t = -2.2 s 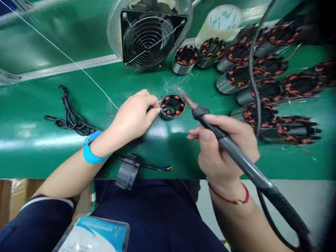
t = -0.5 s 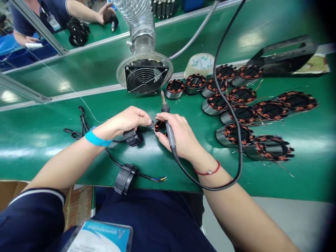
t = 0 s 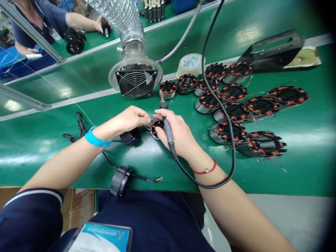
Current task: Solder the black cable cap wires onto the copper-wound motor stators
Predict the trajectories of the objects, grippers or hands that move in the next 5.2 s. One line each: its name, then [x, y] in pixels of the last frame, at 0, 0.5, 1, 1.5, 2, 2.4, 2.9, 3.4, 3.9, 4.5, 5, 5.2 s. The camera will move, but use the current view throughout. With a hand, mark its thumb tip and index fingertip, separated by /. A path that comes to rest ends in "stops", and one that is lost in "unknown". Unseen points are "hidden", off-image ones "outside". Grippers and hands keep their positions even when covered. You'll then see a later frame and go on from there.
soldering iron: [167, 128] [172, 127] [163, 130] [168, 126] [170, 139] [232, 147] [147, 151] [148, 145] [151, 143] [155, 141] [175, 133] [180, 134]
copper-wound motor stator: [157, 130] [159, 130] [156, 128] [118, 108] [107, 94] stops
copper-wound motor stator: [227, 133] [227, 133] [227, 133] [227, 133] [227, 133] [222, 131] [138, 141] [138, 143] [141, 141] [144, 138] [150, 132] [150, 132]
black cap with cable: [131, 137] [132, 135] [131, 140] [105, 120] [103, 109] stops
black cap with cable: [121, 181] [121, 181] [121, 181] [121, 181] [121, 181] [121, 181] [121, 181] [121, 181] [121, 181] [121, 181] [118, 188] [120, 181]
thin silver solder wire: [66, 94] [60, 90] [60, 90] [60, 90] [60, 90] [60, 90] [60, 90] [60, 90] [60, 90] [60, 90] [60, 90] [88, 109]
left hand: [151, 122]/[150, 126] [146, 125]/[141, 126] [148, 126]/[147, 132] [102, 103]/[105, 104] [99, 126]/[98, 128] [120, 139]/[116, 141] [138, 125]/[134, 130] [130, 137]/[132, 140] [131, 135]/[132, 143] [137, 146]/[137, 153] [143, 178]/[141, 179] [145, 176]/[146, 184]
right hand: [157, 129]/[153, 114] [164, 126]/[158, 112] [156, 128]/[150, 117] [158, 126]/[156, 114] [160, 133]/[157, 126] [216, 144]/[220, 133] [141, 153]/[134, 147] [137, 150]/[135, 136] [139, 148]/[140, 134] [142, 144]/[144, 128] [161, 135]/[163, 115] [167, 130]/[169, 115]

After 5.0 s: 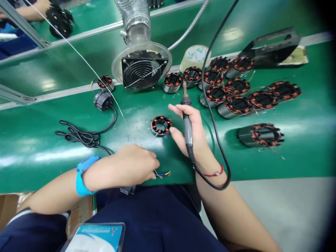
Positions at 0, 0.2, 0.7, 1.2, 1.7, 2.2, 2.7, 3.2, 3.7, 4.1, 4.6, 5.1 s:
soldering iron: [187, 127] [194, 129] [177, 146] [177, 147] [188, 143] [188, 144] [188, 148] [201, 157] [198, 154] [194, 152] [193, 153] [182, 144]
black cap with cable: [128, 188] [131, 181] [139, 162] [140, 161] [135, 158] [135, 163] [130, 148] stops
thin silver solder wire: [87, 64] [85, 104] [66, 91] [64, 84] [64, 93] [72, 83] [68, 92] [71, 92] [77, 98] [78, 97] [80, 96] [78, 94]
left hand: [153, 175]/[150, 176] [153, 173]/[153, 180] [151, 153]/[150, 159] [151, 147]/[147, 153] [145, 125]/[149, 137] [159, 140]/[155, 150] [141, 129]/[141, 132] [145, 129]/[144, 133] [145, 128]/[145, 131] [146, 128]/[146, 131] stops
right hand: [171, 130]/[175, 108] [179, 125]/[183, 108] [150, 144]/[159, 122] [153, 145]/[161, 124] [160, 140]/[173, 117] [162, 142]/[172, 123] [168, 137]/[170, 117] [176, 146]/[175, 138] stops

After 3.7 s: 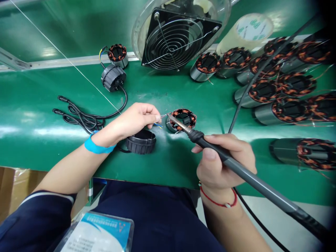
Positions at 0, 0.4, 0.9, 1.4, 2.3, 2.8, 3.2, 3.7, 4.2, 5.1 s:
soldering iron: [239, 168] [233, 164] [233, 165] [215, 149] [193, 130] [189, 134] [205, 131] [197, 129] [216, 142] [226, 184]
copper-wound motor stator: [181, 121] [181, 121] [181, 121] [181, 121] [173, 122] [175, 125] [175, 124] [176, 122] [179, 121] [179, 121]
thin silver solder wire: [76, 68] [78, 67] [80, 66] [78, 62] [71, 59] [70, 64] [68, 48] [72, 48] [74, 52] [81, 58]
left hand: [159, 119]/[158, 123] [160, 119]/[160, 122] [158, 117]/[160, 121] [159, 117]/[161, 120] [157, 116]/[158, 120] [157, 115]/[153, 118] [167, 117]/[162, 126] [159, 121]/[158, 126] [155, 120]/[155, 125] [155, 119]/[156, 124]

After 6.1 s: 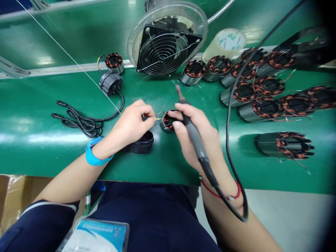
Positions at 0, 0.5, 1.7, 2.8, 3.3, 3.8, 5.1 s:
soldering iron: [194, 137] [179, 137] [188, 133] [223, 178] [223, 177] [223, 178] [188, 140]
black cap with cable: [141, 143] [141, 143] [143, 147] stops
thin silver solder wire: [76, 64] [68, 62] [81, 57] [97, 64] [96, 66] [96, 67] [85, 62]
right hand: [174, 125]/[175, 106] [163, 127]/[167, 109] [169, 123]/[171, 107] [186, 158]/[198, 149] [189, 159]/[201, 148] [189, 159]/[198, 147] [170, 129]/[172, 112]

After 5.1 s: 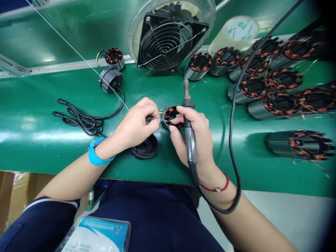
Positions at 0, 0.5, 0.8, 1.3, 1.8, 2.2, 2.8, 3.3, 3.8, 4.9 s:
soldering iron: [190, 139] [182, 127] [177, 128] [191, 127] [198, 128] [181, 134] [184, 133] [175, 143] [187, 139] [199, 134]
copper-wound motor stator: [172, 118] [170, 118] [170, 122] [181, 132] [188, 134] [185, 133] [186, 135] [188, 135] [199, 128] [122, 81]
black cap with cable: [144, 146] [139, 146] [134, 145] [139, 143] [144, 145] [142, 143] [137, 141] [141, 139] hidden [96, 62]
thin silver solder wire: [81, 57] [69, 67] [60, 62] [49, 56] [40, 53] [40, 58] [70, 38] [55, 51] [58, 50] [43, 70]
left hand: [155, 120]/[157, 124] [151, 124]/[148, 122] [152, 122]/[151, 127] [157, 122]/[153, 124] [159, 118]/[155, 126] [150, 121]/[148, 119] [165, 120]/[160, 124] [149, 119]/[151, 123] [158, 123]/[158, 127] [106, 64]/[100, 53]
right hand: [171, 127]/[174, 109] [166, 128]/[166, 105] [164, 128]/[162, 109] [173, 121]/[173, 105] [182, 119]/[183, 101] [169, 126]/[165, 113] [171, 124]/[169, 110] [165, 135]/[161, 122] [175, 130]/[173, 117] [184, 123]/[187, 109]

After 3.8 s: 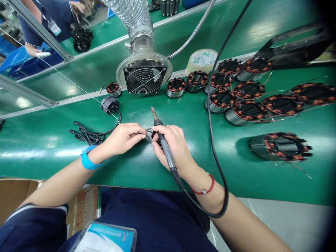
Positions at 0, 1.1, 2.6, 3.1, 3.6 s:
soldering iron: [165, 147] [177, 142] [178, 129] [181, 128] hidden
copper-wound motor stator: [155, 137] [117, 105] [91, 53] stops
black cap with cable: hidden [101, 95] [108, 76] [79, 68] [79, 68]
thin silver solder wire: [79, 87] [68, 100] stops
left hand: [145, 135]/[146, 138] [108, 95]/[104, 88] [100, 115]/[96, 110] [76, 100]/[75, 95] [106, 127]/[104, 119]
right hand: [157, 140]/[152, 130] [165, 134]/[165, 123] [168, 128]/[167, 123] [169, 126]/[170, 121] outside

